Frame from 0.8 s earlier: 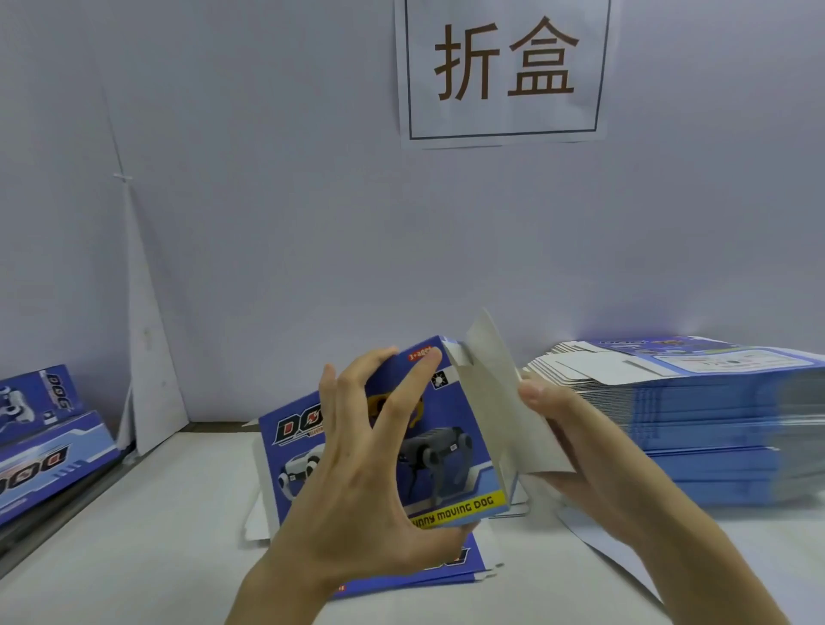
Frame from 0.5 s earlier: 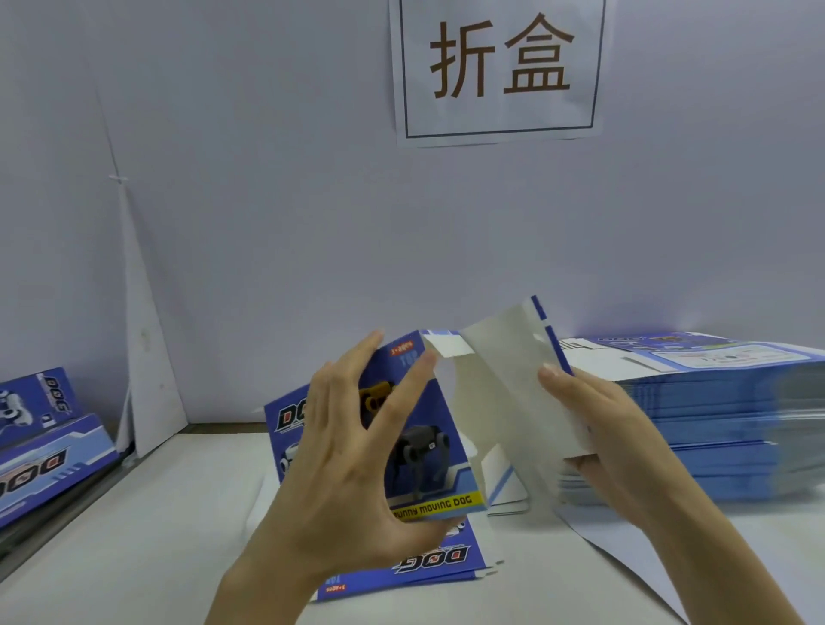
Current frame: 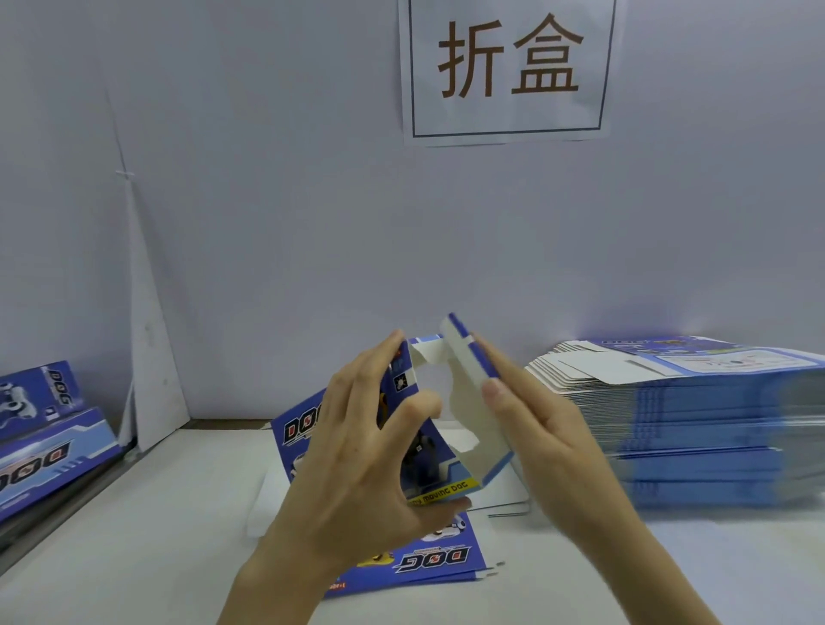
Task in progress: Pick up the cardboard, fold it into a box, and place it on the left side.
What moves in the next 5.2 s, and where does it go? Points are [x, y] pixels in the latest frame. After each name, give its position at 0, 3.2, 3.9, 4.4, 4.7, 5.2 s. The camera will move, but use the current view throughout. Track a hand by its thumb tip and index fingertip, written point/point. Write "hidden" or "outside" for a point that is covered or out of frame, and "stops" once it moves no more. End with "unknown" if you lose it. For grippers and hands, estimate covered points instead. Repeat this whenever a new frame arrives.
blue robot-dog cardboard box: [406, 425] hidden [429, 502] [407, 410] [461, 413] [438, 463]

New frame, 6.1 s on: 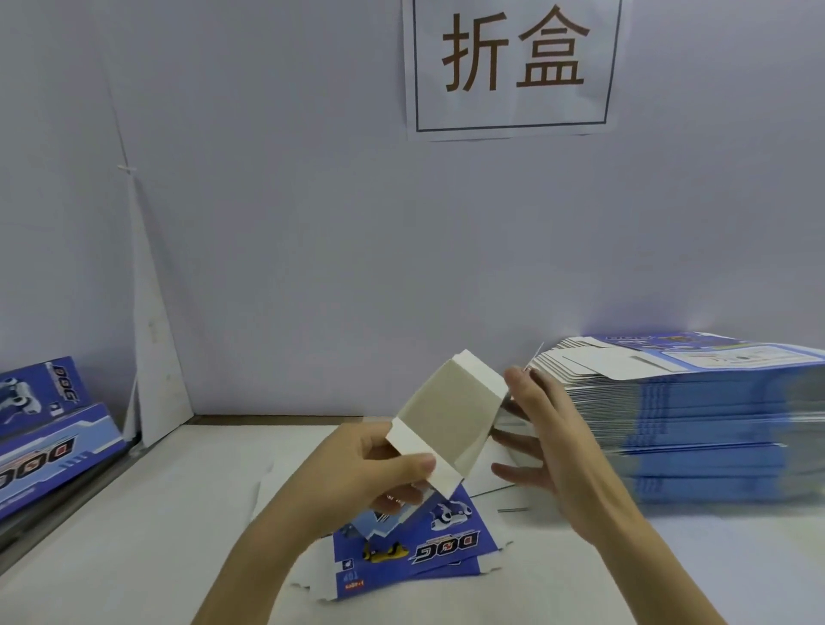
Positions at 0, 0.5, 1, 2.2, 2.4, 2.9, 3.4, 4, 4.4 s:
blue robot-dog cardboard box: [432, 438] [422, 430] [411, 420] [426, 430] [422, 431] [406, 396] [406, 383] [411, 383] [455, 365]
left hand: [432, 452]/[431, 440] [431, 548]/[382, 378] [454, 497]/[383, 339] [468, 514]/[434, 352] [468, 506]/[428, 347] [455, 465]/[372, 334] [362, 365]/[325, 339] [378, 384]/[380, 372] [393, 424]/[392, 366]
right hand: [493, 376]/[496, 365] [549, 390]/[537, 366] [487, 458]/[473, 444] [576, 350]/[557, 350] [567, 368]/[554, 348] [564, 346]/[545, 328] [456, 467]/[468, 350] [451, 438]/[481, 344] [464, 409]/[470, 381]

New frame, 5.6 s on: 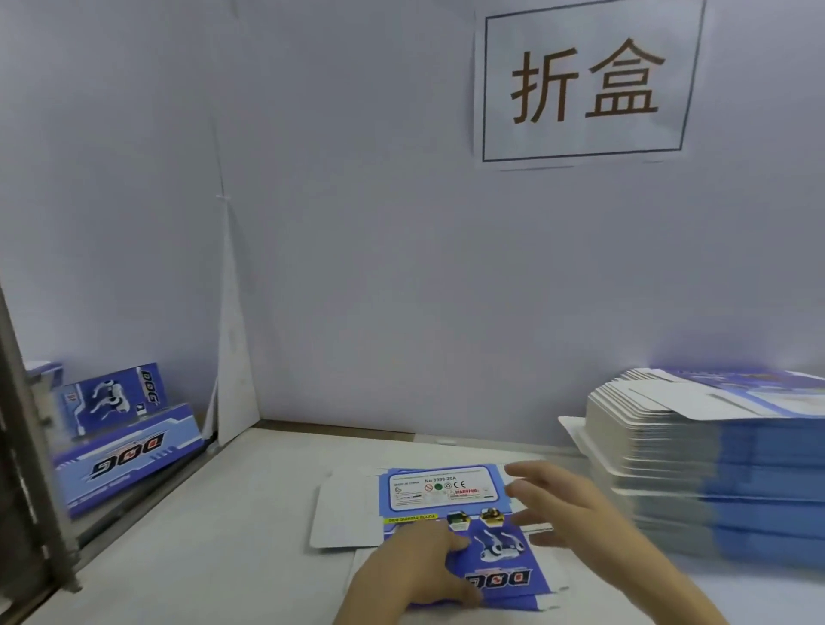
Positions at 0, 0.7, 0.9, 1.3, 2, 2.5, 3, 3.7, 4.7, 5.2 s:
blue robot-dog cardboard box: [449, 518] [457, 515] [456, 421] [536, 405] [519, 397] [502, 395] [516, 403] [517, 421] [514, 464] [552, 392]
left hand: [486, 589]/[469, 550] [456, 545]/[471, 532] [413, 412]/[429, 400] [447, 401]/[419, 348] [527, 464]/[423, 352] [520, 495]/[402, 364] [496, 510]/[427, 360] [465, 433]/[460, 428] [484, 467]/[500, 433] [453, 393]/[445, 375]
right hand: [510, 483]/[501, 473] [551, 465]/[539, 442] [579, 434]/[597, 390] [587, 423]/[583, 391] [597, 416]/[609, 378] [585, 421]/[589, 381] [529, 438]/[579, 364] [566, 437]/[576, 412] [510, 471]/[505, 458] [603, 399]/[626, 340]

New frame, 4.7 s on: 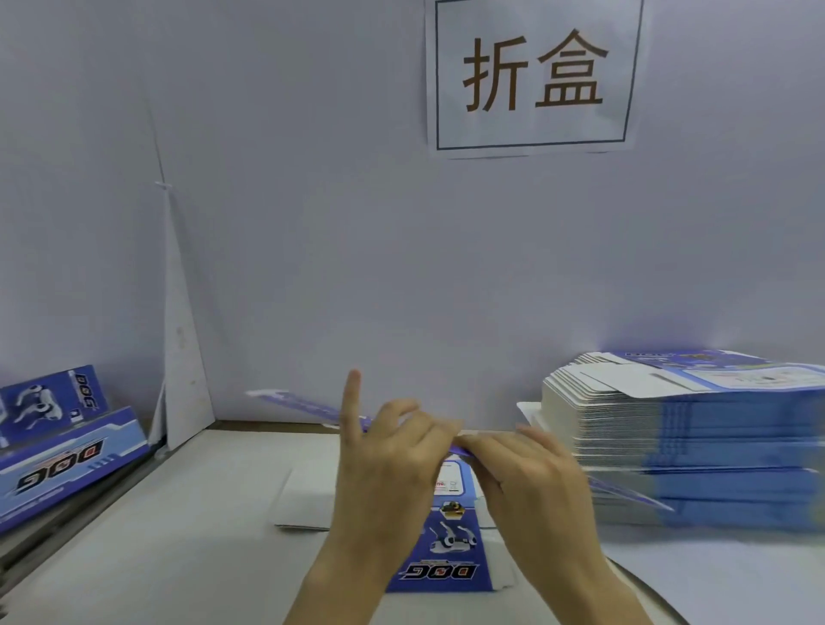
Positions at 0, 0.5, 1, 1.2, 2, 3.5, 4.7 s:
blue robot-dog cardboard box: [458, 448] [484, 373] [452, 432] [460, 448] [471, 466] [472, 504] [451, 410]
left hand: [437, 454]/[451, 420] [398, 380]/[394, 363] [419, 400]/[421, 402] [472, 480]/[439, 429] [458, 460]/[451, 480] [406, 418]/[388, 452] [471, 499]/[392, 327]
right hand: [462, 456]/[456, 443] [543, 380]/[567, 322] [533, 399]/[533, 327] [547, 405]/[573, 308] [554, 420]/[559, 386] [527, 464]/[530, 418] [607, 361]/[600, 342]

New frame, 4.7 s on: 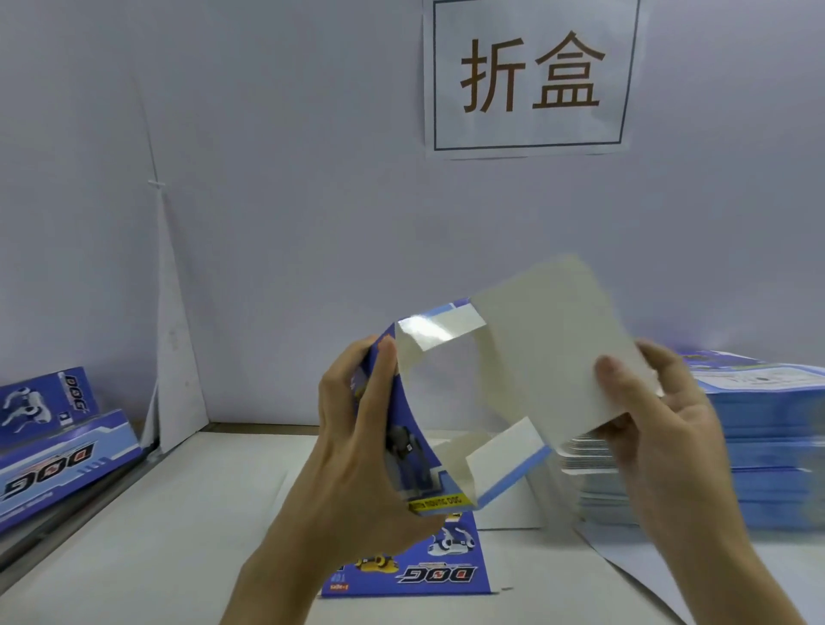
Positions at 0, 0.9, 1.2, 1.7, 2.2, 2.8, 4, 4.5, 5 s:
blue robot-dog cardboard box: [451, 412] [491, 454] [443, 424] [438, 435] [433, 436] [431, 437] [490, 489] [476, 498] [486, 512]
left hand: [471, 501]/[393, 328] [517, 462]/[481, 357] [478, 520]/[422, 338] [479, 530]/[447, 363] [471, 521]/[442, 365] [477, 515]/[451, 360] [447, 440]/[427, 336] [411, 426]/[403, 349] [412, 416]/[408, 375]
right hand: [608, 362]/[600, 343] [566, 463]/[520, 451] [552, 395]/[538, 387] [632, 354]/[583, 345] [562, 371]/[539, 366] [554, 375]/[526, 363] [566, 408]/[548, 385] [535, 408]/[532, 371] [552, 395]/[527, 374]

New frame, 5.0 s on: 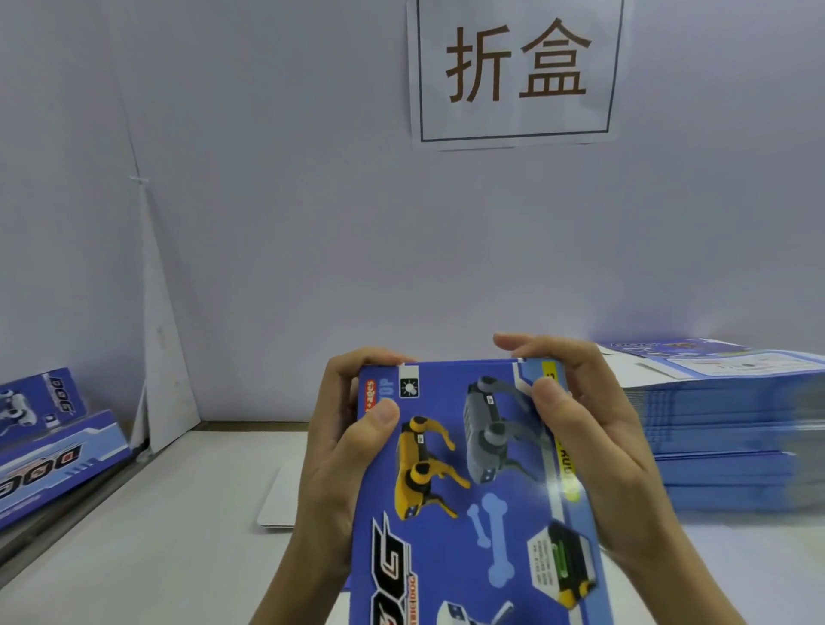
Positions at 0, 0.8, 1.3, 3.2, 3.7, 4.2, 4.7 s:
blue robot-dog cardboard box: [470, 503] [422, 468] [455, 415] [456, 469] [426, 418] [408, 448] [434, 424]
left hand: [396, 408]/[391, 368] [311, 363]/[295, 358] [429, 403]/[403, 347] [461, 530]/[430, 377] [430, 506]/[394, 337] [464, 427]/[394, 343] [474, 526]/[404, 341]
right hand: [536, 384]/[511, 364] [505, 440]/[472, 354] [487, 421]/[495, 397] unknown

